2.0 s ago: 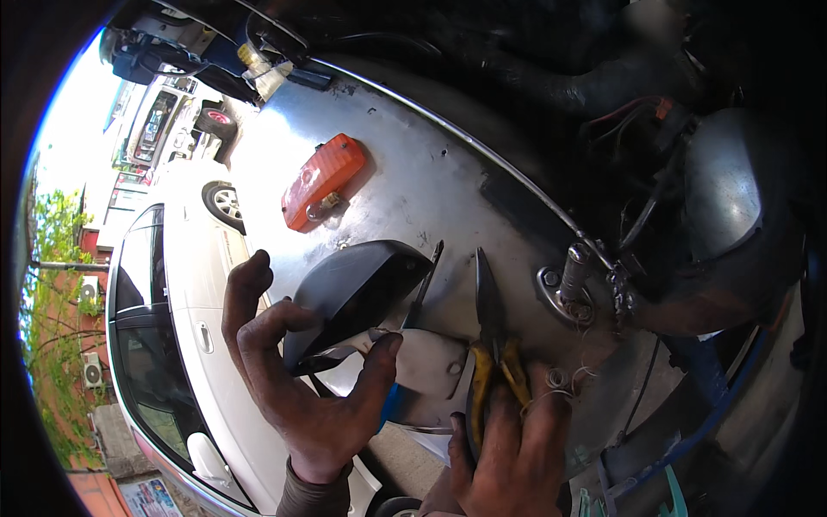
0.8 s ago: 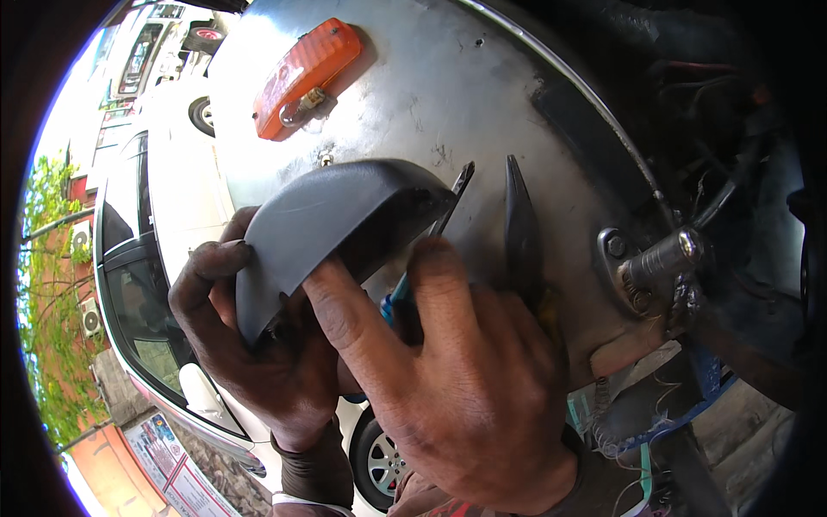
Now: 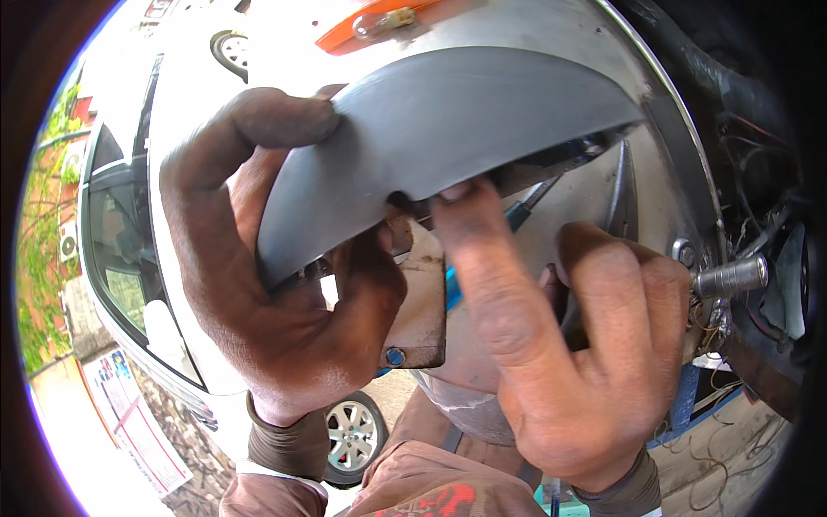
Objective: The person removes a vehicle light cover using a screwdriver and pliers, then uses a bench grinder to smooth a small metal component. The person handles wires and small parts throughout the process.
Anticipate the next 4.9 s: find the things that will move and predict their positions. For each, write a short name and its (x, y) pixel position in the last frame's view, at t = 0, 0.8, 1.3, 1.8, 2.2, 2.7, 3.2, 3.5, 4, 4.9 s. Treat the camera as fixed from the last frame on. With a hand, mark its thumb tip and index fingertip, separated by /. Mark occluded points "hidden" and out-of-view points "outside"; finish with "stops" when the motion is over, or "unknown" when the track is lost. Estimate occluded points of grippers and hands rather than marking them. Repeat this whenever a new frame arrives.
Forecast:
grey half-round lamp housing: (439, 142) (426, 146) (460, 126) (416, 145) (408, 152) (440, 138) (453, 136) (444, 137) (456, 136) (463, 149)
bent rusty metal bracket: (416, 304) (456, 279) (471, 293) (475, 271) (454, 262) (485, 297) (491, 300) (484, 303) (491, 305) (496, 310)
left hand: (403, 230)/(296, 99) (352, 229)/(290, 65) (303, 260)/(287, 34) (390, 109)/(410, 75) (413, 107)/(422, 67) (405, 111)/(419, 85) (407, 108)/(414, 92) (404, 119)/(417, 93) (412, 111)/(422, 87) (406, 125)/(416, 75)
right hand: (526, 303)/(465, 215) (557, 306)/(525, 215) (547, 306)/(511, 212) (443, 255)/(493, 161) (430, 255)/(529, 129) (469, 216)/(453, 145) (538, 137)/(482, 247) (542, 113)/(462, 185) (505, 134)/(469, 152) (473, 159)/(489, 120)

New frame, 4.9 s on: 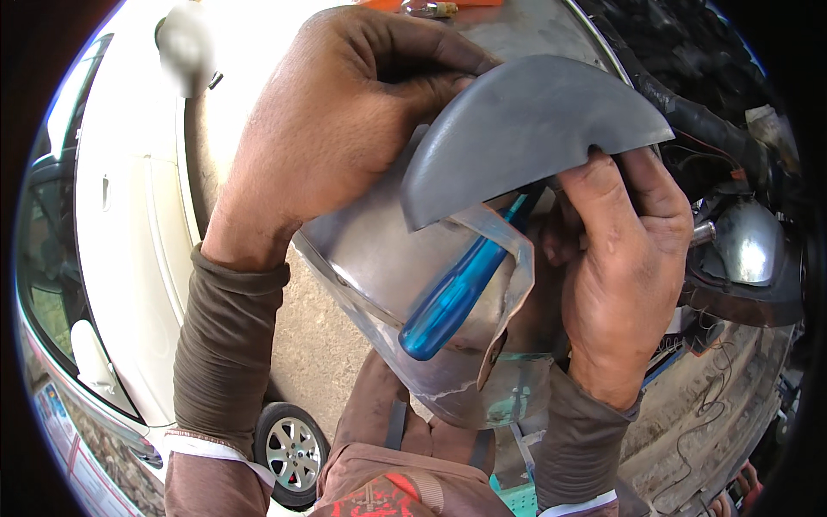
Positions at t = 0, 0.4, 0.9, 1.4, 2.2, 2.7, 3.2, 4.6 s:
grey half-round lamp housing: (530, 132) (514, 135) (516, 138) (512, 142) (517, 147) (502, 148) (504, 155) (503, 167)
bent rusty metal bracket: (514, 278) (485, 289) (492, 278) (474, 298) (479, 300) (481, 304) (475, 304) (468, 295)
yellow wire with bulb contact and spring: hidden hidden hidden (521, 202) (542, 215) (539, 207) (540, 221) (540, 224)
left hand: (474, 102)/(481, 63) (435, 96)/(445, 65) (333, 69)/(345, 41) (300, 137)/(319, 107) (297, 129)/(312, 101) (388, 111)/(398, 90) (390, 106)/(400, 91) (335, 145)/(329, 113)
right hand: (563, 139)/(554, 114) (518, 230)/(561, 170) (513, 197)/(546, 165) (514, 226)/(538, 208) (526, 232)/(550, 222) (522, 239)/(565, 209) (524, 254)/(563, 220) (503, 245)/(544, 202)

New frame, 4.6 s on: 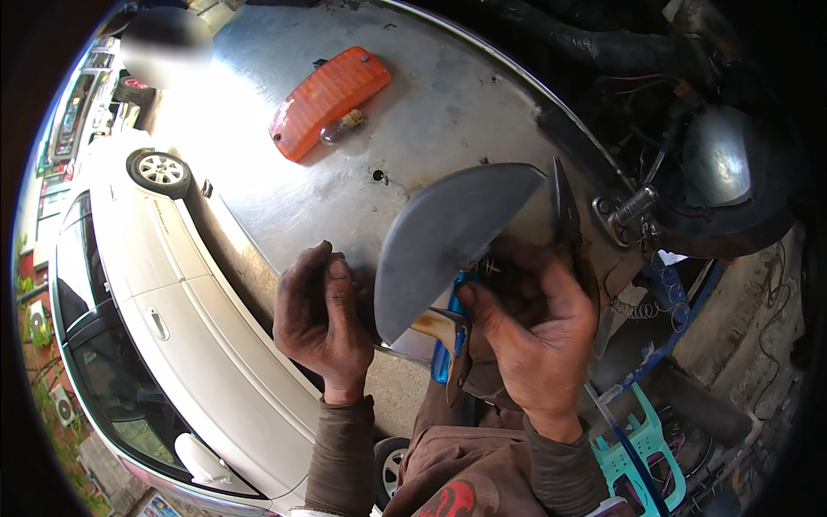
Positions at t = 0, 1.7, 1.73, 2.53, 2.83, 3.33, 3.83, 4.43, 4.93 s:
grey half-round lamp housing: (446, 239) (435, 245) (435, 245) (464, 249) (467, 249) (462, 249) (452, 244) (425, 231) (416, 230)
bent rusty metal bracket: (454, 339) (453, 350) (454, 350) (452, 341) (452, 341) (448, 339) (446, 337) (451, 343) (484, 362)
yellow wire with bulb contact and spring: (488, 268) (487, 277) (487, 277) (498, 280) (502, 280) (496, 273) hidden hidden (530, 331)
left hand: (335, 270)/(319, 248) (392, 216)/(401, 194) (392, 215)/(400, 194) (402, 211)/(412, 196) (407, 210)/(412, 196) (401, 212)/(413, 193) (395, 214)/(412, 195) (382, 208)/(394, 187) (346, 204)/(344, 174)
right hand: (466, 296)/(487, 248) (486, 297)/(498, 263) (486, 297)/(499, 262) (489, 303)/(508, 259) (490, 300)/(511, 259) (478, 297)/(505, 241) (472, 277)/(481, 249) (480, 289)/(483, 275) (539, 355)/(544, 345)

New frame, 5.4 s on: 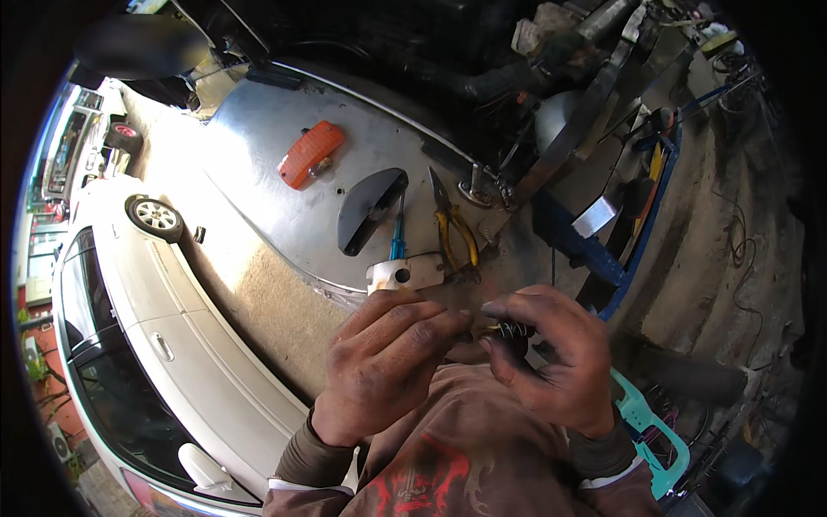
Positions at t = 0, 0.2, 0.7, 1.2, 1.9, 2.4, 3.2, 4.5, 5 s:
yellow wire with bulb contact and spring: (501, 330) (533, 364) (587, 425) (597, 439) (583, 421) (584, 415) (573, 394) (714, 468) (759, 379)
left hand: (448, 340)/(459, 316) (475, 366)/(493, 355) (519, 432)/(546, 434) (531, 446)/(555, 454) (543, 423)/(535, 421) (546, 429)/(540, 425) (542, 413)/(542, 385) (709, 473)/(711, 458) (751, 379)/(745, 373)
right hand: (490, 349)/(496, 312) (525, 389)/(540, 345) (564, 449)/(605, 396) (581, 453)/(629, 416) (578, 438)/(624, 401) (572, 431)/(620, 386) (587, 414)/(612, 370) (713, 473)/(727, 462) (763, 386)/(771, 377)

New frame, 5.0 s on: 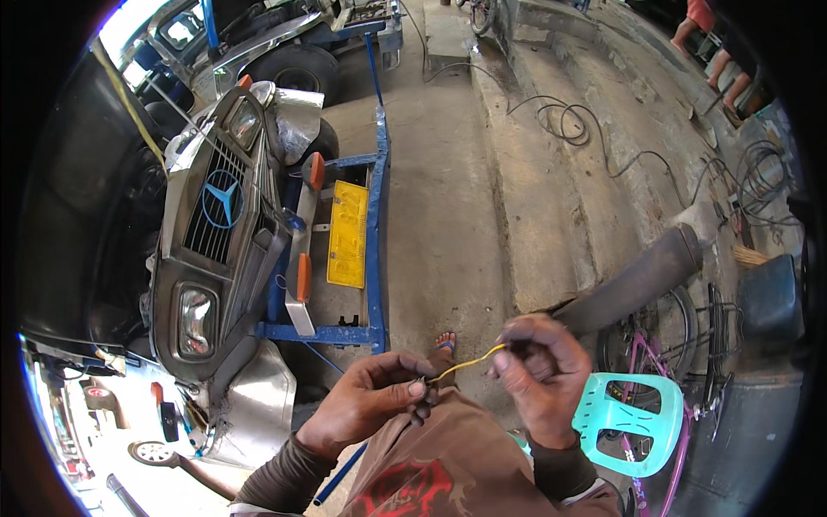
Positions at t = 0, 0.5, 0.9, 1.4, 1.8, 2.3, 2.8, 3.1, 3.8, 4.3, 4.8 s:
yellow wire with bulb contact and spring: (468, 363) (502, 142) (484, 58) (454, 16) (491, 10) outside hidden hidden hidden hidden outside
left hand: (418, 388)/(430, 375) (440, 177)/(451, 181) (476, 56)/(484, 65) (450, 14)/(454, 19) (489, 10)/(488, 14) outside outside outside outside outside outside
right hand: (498, 363)/(510, 330) (497, 151)/(497, 129) (485, 60)/(482, 48) (457, 18)/(459, 13) (494, 9)/(496, 9) outside outside outside outside outside outside

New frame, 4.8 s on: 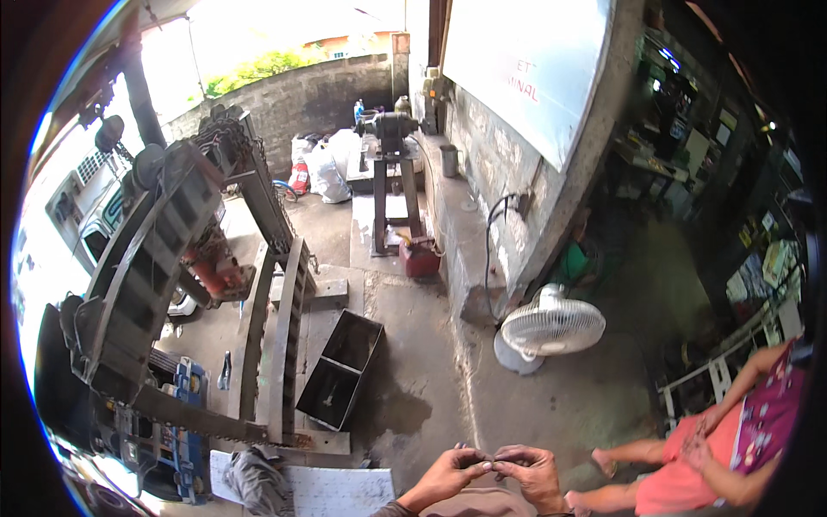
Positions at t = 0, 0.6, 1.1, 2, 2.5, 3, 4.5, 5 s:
yellow wire with bulb contact and spring: (491, 461) (431, 273) (416, 180) (365, 129) (359, 137) (360, 142) (363, 148) (364, 149)
left hand: (488, 466)/(491, 466) (431, 278)/(431, 282) (415, 181)/(414, 185) (363, 129)/(364, 131) (357, 136)/(359, 138) (357, 143)/(360, 143) (362, 147)/(363, 148) (363, 147)/(365, 151)
right hand: (497, 466)/(496, 457) (436, 270)/(434, 268) (418, 176)/(417, 175) (393, 167)/(397, 159) (372, 142)/(372, 146) (363, 139)/(362, 140) (365, 144)/(365, 147) (366, 145)/(366, 148)

